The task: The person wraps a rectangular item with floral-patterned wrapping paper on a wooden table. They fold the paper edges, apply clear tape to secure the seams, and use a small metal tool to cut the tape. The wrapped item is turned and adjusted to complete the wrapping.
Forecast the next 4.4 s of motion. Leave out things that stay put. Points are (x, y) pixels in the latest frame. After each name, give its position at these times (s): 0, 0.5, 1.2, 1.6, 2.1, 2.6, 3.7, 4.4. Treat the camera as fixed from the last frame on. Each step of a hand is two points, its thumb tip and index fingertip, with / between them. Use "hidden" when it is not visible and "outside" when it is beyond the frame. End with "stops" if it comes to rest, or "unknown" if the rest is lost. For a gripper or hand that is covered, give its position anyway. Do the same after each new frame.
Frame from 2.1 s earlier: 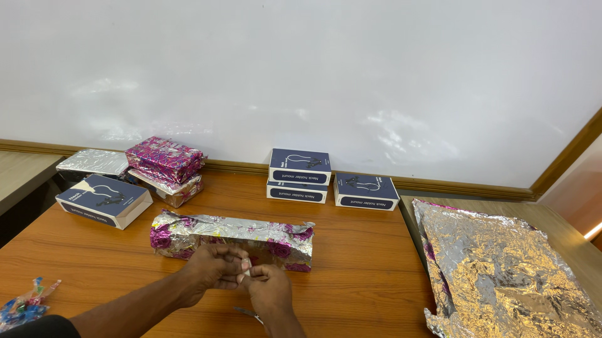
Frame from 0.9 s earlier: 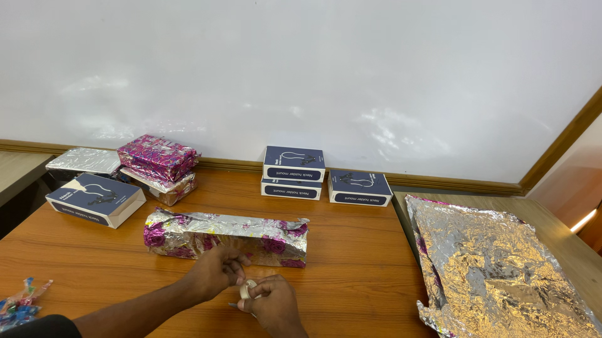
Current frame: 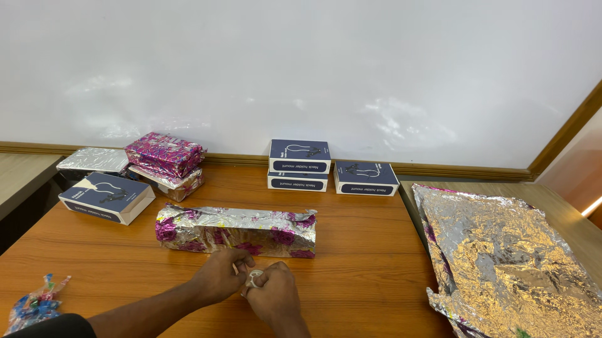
box wrapped in floral foil paper: (236, 231) (236, 231) (236, 231) (236, 231) (244, 215) (234, 190) (259, 188) (263, 188)
roll of clear tape: (255, 279) (264, 283) (293, 292) (284, 285) (289, 282) (295, 280) stops
left hand: (244, 273)/(249, 266) (249, 282)/(249, 273) (245, 270)/(244, 262) (227, 262)/(226, 254) (221, 250)/(222, 250) (216, 217)/(212, 208) (245, 202)/(239, 186) (242, 225)/(237, 200)
right hand: (244, 290)/(257, 292) (255, 294)/(266, 296) (285, 306)/(292, 291) (280, 291)/(288, 271) (259, 230)/(259, 202) (269, 227)/(272, 192) (258, 197)/(265, 175) (256, 208)/(270, 186)

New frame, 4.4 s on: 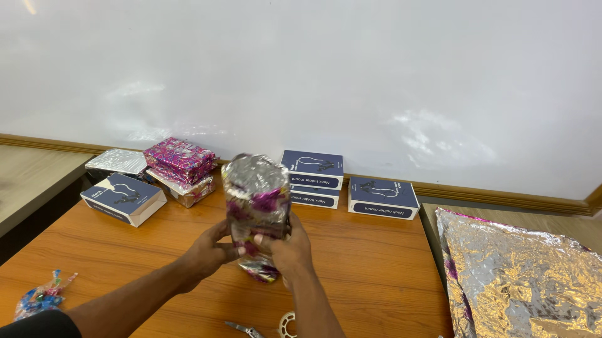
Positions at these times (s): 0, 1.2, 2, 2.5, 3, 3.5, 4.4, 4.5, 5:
box wrapped in floral foil paper: (258, 220) (255, 224) (254, 218) (244, 219) (232, 196) (225, 214) (214, 212) stops
left hand: (244, 251)/(243, 221) (241, 235)/(234, 209) (235, 233)/(224, 217) (237, 214)/(250, 220) (221, 211)/(231, 208) (213, 216)/(225, 222) (206, 212)/(218, 218) stops
right hand: (258, 235)/(278, 210) (256, 241)/(281, 209) (253, 232)/(265, 209) (257, 240)/(280, 208) (287, 265)/(286, 260) (273, 232)/(281, 234) (242, 231)/(247, 237) (241, 234)/(247, 241) (266, 215)/(259, 230)

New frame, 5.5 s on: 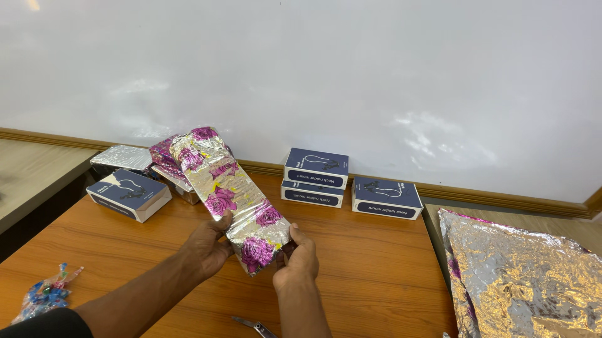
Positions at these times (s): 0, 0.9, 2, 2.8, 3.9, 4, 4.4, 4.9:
box wrapped in floral foil paper: (230, 199) (272, 194) (259, 210) (258, 218) (261, 226) (262, 227) (257, 225) (262, 230)
left hand: (227, 210)/(236, 212) (244, 235)/(245, 205) (245, 214)/(238, 191) (247, 219)/(250, 204) (253, 201)/(239, 211) (253, 202)/(241, 210) (252, 201)/(242, 192) (255, 213)/(255, 201)
right hand: (294, 227)/(293, 229) (270, 218)/(299, 187) (273, 219)/(289, 194) (267, 219)/(269, 198) (264, 203)/(282, 189) (264, 203)/(272, 195) (267, 198)/(288, 194) (252, 197)/(260, 195)

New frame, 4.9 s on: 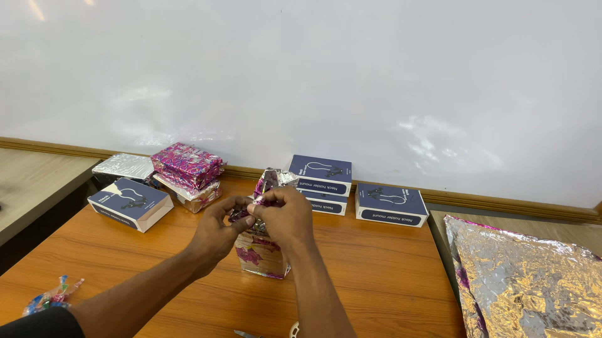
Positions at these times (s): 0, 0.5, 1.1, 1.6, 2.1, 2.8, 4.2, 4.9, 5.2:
left hand: (255, 220)/(255, 208) (254, 219)/(256, 208) (256, 212)/(260, 212) (253, 206)/(260, 214) (258, 210)/(251, 207) (255, 216)/(251, 210) (259, 217)/(258, 211) stops
right hand: (252, 203)/(260, 201) (240, 223)/(250, 207) (264, 204)/(278, 202) (264, 204)/(268, 211) (268, 205)/(281, 203) (272, 199)/(276, 198) (276, 195)/(280, 176) (262, 199)/(270, 186) (261, 190)/(268, 188)

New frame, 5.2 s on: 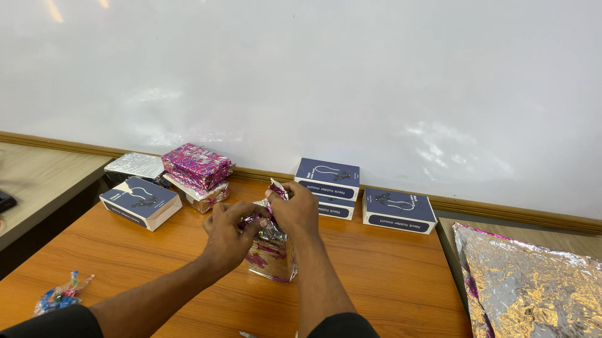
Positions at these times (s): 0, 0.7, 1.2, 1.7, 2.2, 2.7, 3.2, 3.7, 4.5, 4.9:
box wrapped in floral foil paper: (270, 244) (262, 247) (271, 247) (263, 248) (254, 244) (251, 243) (255, 243) (263, 244) stops
left hand: (267, 224)/(267, 220) (259, 216)/(258, 216) (265, 218)/(260, 216) (265, 220)/(267, 212) (257, 217)/(254, 201) (257, 217)/(255, 210) (262, 223)/(263, 214) (257, 225)/(263, 212) (213, 213)/(216, 222) (266, 215)/(245, 214)
right hand: (269, 193)/(275, 191) (259, 205)/(260, 200) (258, 217)/(267, 198) (274, 205)/(274, 205) (269, 222)/(262, 217) (266, 222)/(261, 217) (271, 223)/(266, 213) (275, 224)/(270, 220) (275, 225)/(275, 219) (276, 226)/(275, 217)

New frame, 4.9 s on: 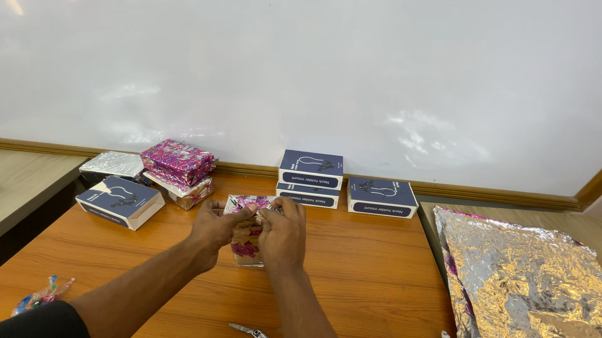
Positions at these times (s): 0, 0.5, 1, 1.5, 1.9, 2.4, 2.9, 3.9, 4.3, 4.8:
box wrapped in floral foil paper: (249, 234) (257, 233) (247, 233) (249, 234) (249, 234) (253, 233) (259, 232) (264, 231) stops
left hand: (252, 207)/(232, 207) (250, 210)/(232, 207) (249, 209)/(230, 206) (251, 208)/(233, 205) (251, 209)/(231, 207) (251, 209)/(231, 206) (253, 218)/(259, 203) stops
right hand: (263, 218)/(261, 209) (281, 205)/(281, 205) (266, 205)/(271, 209) (269, 206)/(275, 209) (274, 208)/(273, 209) (276, 216)/(282, 212) (274, 209)/(275, 202) (275, 304)/(285, 288) (258, 298)/(270, 272) (273, 300)/(291, 281)

